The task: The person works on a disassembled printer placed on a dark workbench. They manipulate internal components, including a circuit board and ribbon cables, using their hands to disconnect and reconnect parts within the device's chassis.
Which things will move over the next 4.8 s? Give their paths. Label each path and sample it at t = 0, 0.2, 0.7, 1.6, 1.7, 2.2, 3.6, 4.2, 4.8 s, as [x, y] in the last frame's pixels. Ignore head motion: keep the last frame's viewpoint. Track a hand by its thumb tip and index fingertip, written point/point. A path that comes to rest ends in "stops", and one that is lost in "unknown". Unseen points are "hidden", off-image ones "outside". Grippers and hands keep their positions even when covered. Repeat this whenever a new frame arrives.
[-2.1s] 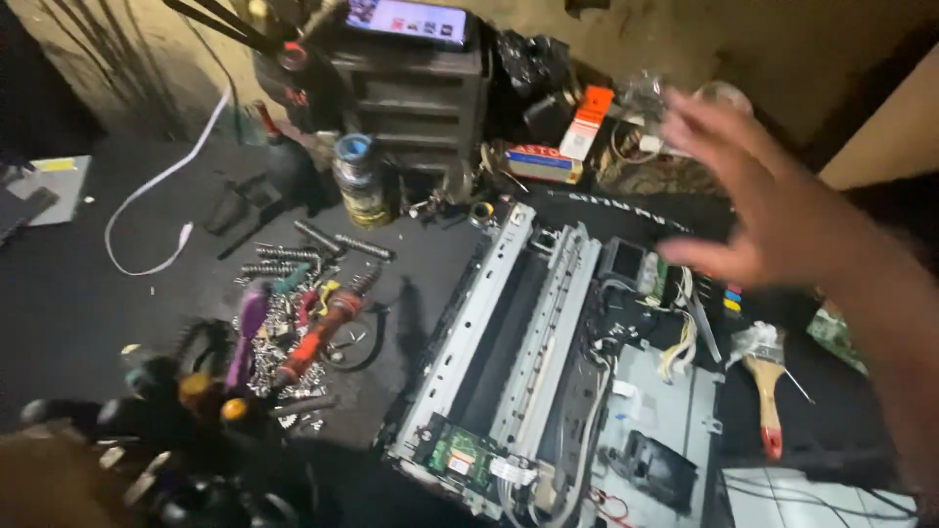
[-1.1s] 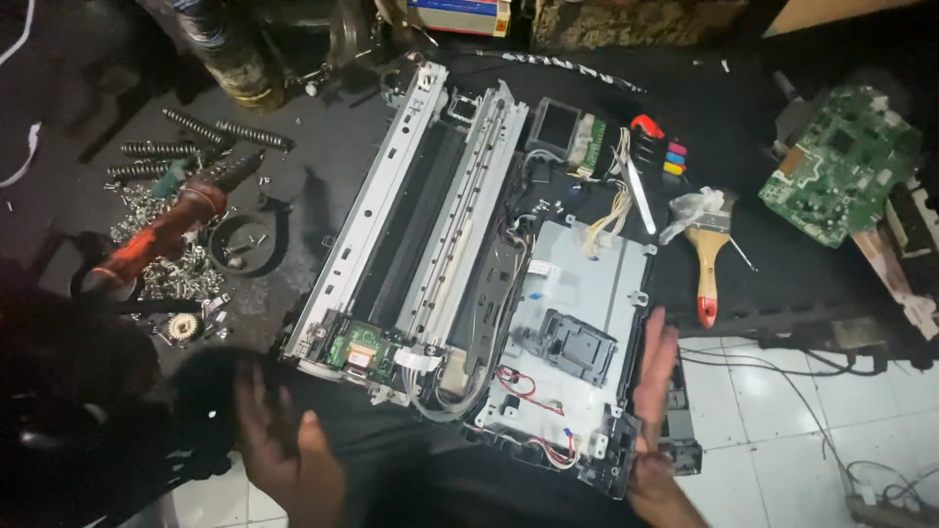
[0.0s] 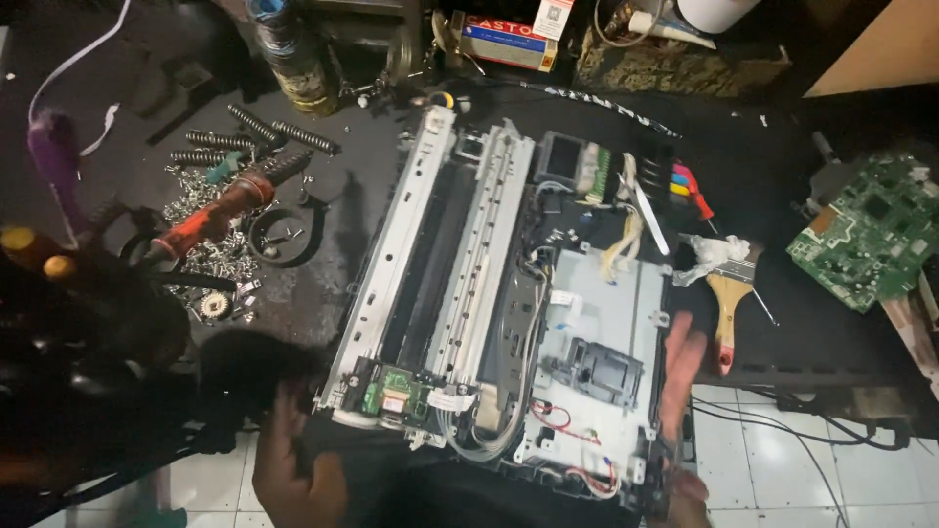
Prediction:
disassembled printer chassis: [506, 305] [502, 290] [482, 310] [470, 435] [466, 440] [442, 460] [472, 432] [495, 343] [490, 365]
left hand: [314, 430]/[282, 382] [321, 443]/[280, 387] [322, 452]/[311, 442] outside/[352, 487] outside/[364, 507] outside/[322, 485] [300, 483]/[314, 451] [325, 470]/[315, 408] [296, 386]/[292, 379]
right hand: [691, 330]/[693, 313] [683, 318]/[682, 293] [720, 495]/[673, 343] outside/[625, 518] outside outside outside outside outside

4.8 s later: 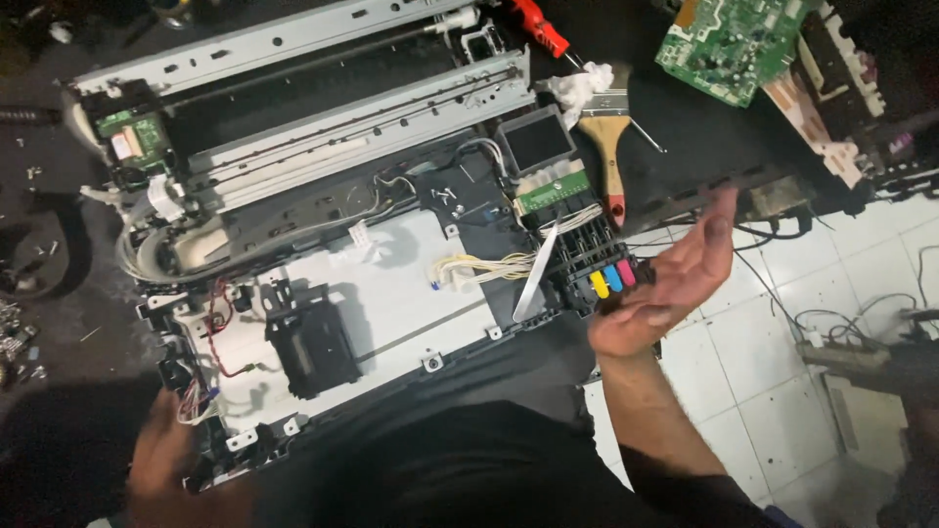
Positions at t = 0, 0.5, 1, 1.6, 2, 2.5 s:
disassembled printer chassis: [345, 227] [334, 247] [339, 236] [355, 220] [354, 227] [364, 225]
left hand: [192, 401]/[190, 400] [225, 445]/[182, 381] [232, 448]/[181, 386] [241, 441]/[182, 389] [212, 438]/[205, 391] [200, 394]/[213, 391]
right hand: [659, 314]/[715, 221] [611, 271]/[641, 241] [609, 262]/[618, 226] [625, 254]/[619, 239] [642, 271]/[630, 248] [616, 261]/[616, 231]

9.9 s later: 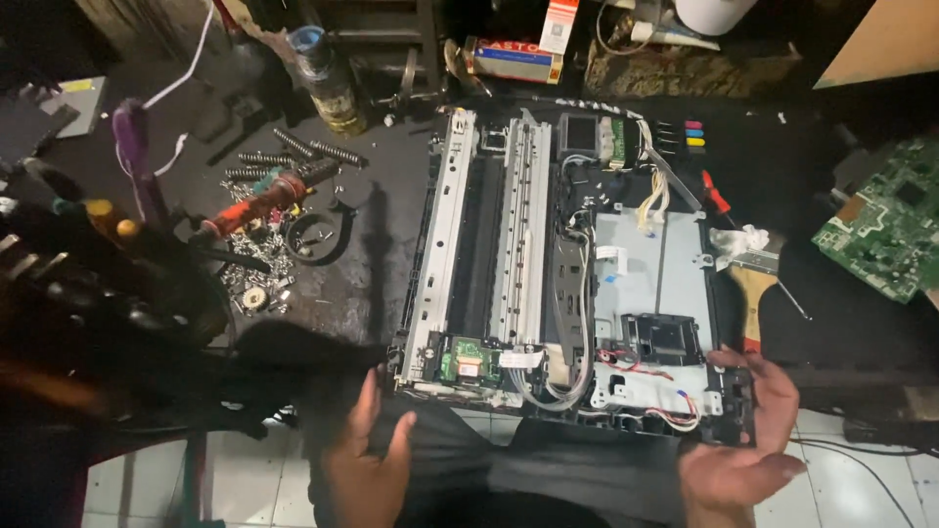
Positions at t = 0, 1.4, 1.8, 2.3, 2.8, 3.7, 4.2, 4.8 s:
disassembled printer chassis: [569, 276] [568, 269] [568, 275] [568, 272] [564, 270] [550, 278] [551, 278] [560, 268]
metal clamp stand with round brass disc: [406, 85] [406, 85] [411, 76] [401, 97] [367, 71] [281, 131] [277, 117] [281, 116]
left hand: [411, 423]/[370, 371] [421, 102]/[387, 19] [422, 103]/[423, 52] [382, 110]/[387, 86] [326, 91]/[325, 47] [286, 109]/[234, 91] [275, 81]/[237, 89] [236, 81]/[212, 84]
right hand: [801, 467]/[750, 361] [805, 453]/[748, 361] [796, 457]/[738, 367] [791, 453]/[740, 366] [792, 455]/[739, 364] [732, 393]/[710, 369] [726, 382]/[708, 367] [786, 441]/[736, 364]

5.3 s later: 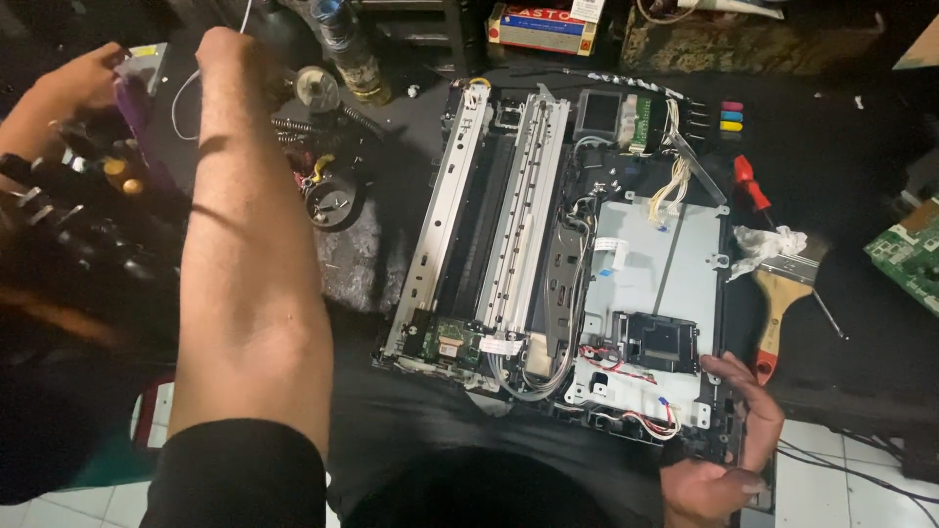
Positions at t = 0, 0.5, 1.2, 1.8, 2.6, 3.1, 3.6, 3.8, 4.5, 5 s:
disassembled printer chassis: [558, 261] [561, 264] [560, 262] [560, 257] [563, 260] [578, 261] [637, 277] [624, 276] [575, 282] [567, 266]
metal clamp stand with round brass disc: [314, 91] [323, 65] [292, 72] [289, 86] [291, 76] [292, 69] stops
left hand: [252, 54]/[242, 58] [225, 53]/[229, 49] [249, 42]/[228, 30] [257, 69]/[230, 42] [350, 73]/[350, 65] [397, 406]/[375, 332] [373, 215]/[382, 182] [439, 60]/[438, 67] [467, 93]/[450, 93] [332, 77]/[313, 58]
right hand: [761, 481]/[730, 377] [739, 469]/[731, 381] [747, 473]/[730, 385] [746, 467]/[729, 378] [759, 467]/[736, 378] [759, 426]/[743, 376] [854, 398]/[806, 386] [838, 405]/[785, 388] [751, 439]/[767, 398] [755, 463]/[748, 387]

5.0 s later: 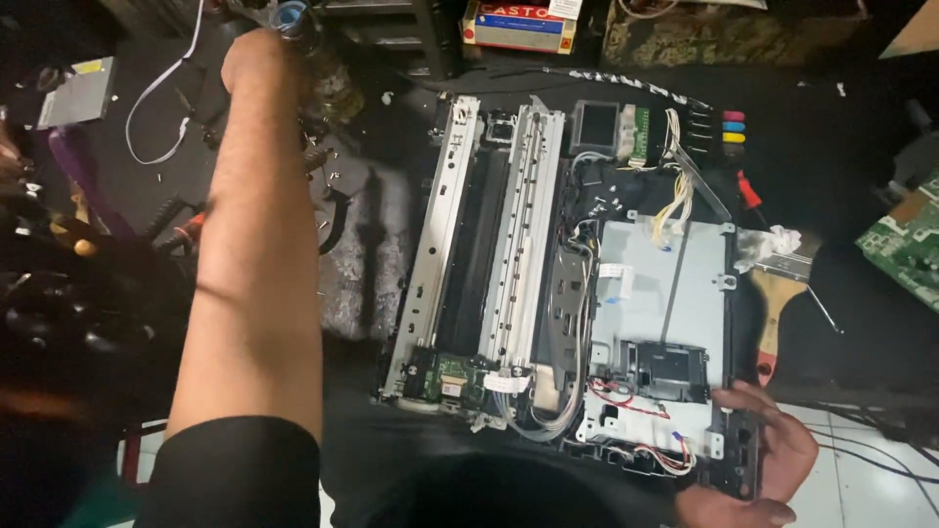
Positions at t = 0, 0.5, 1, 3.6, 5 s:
disassembled printer chassis: [569, 286] [570, 277] [588, 296] [546, 277] [546, 277]
crumpled white tissue: [767, 245] [767, 245] [767, 245] [767, 245] [864, 368]
left hand: [302, 83]/[280, 63] [322, 125]/[340, 139] [413, 456]/[380, 393] [389, 454]/[387, 434] unknown
right hand: [784, 509]/[764, 412] [788, 506]/[771, 414] outside/[798, 446] [833, 371]/[882, 317] [818, 360]/[877, 340]

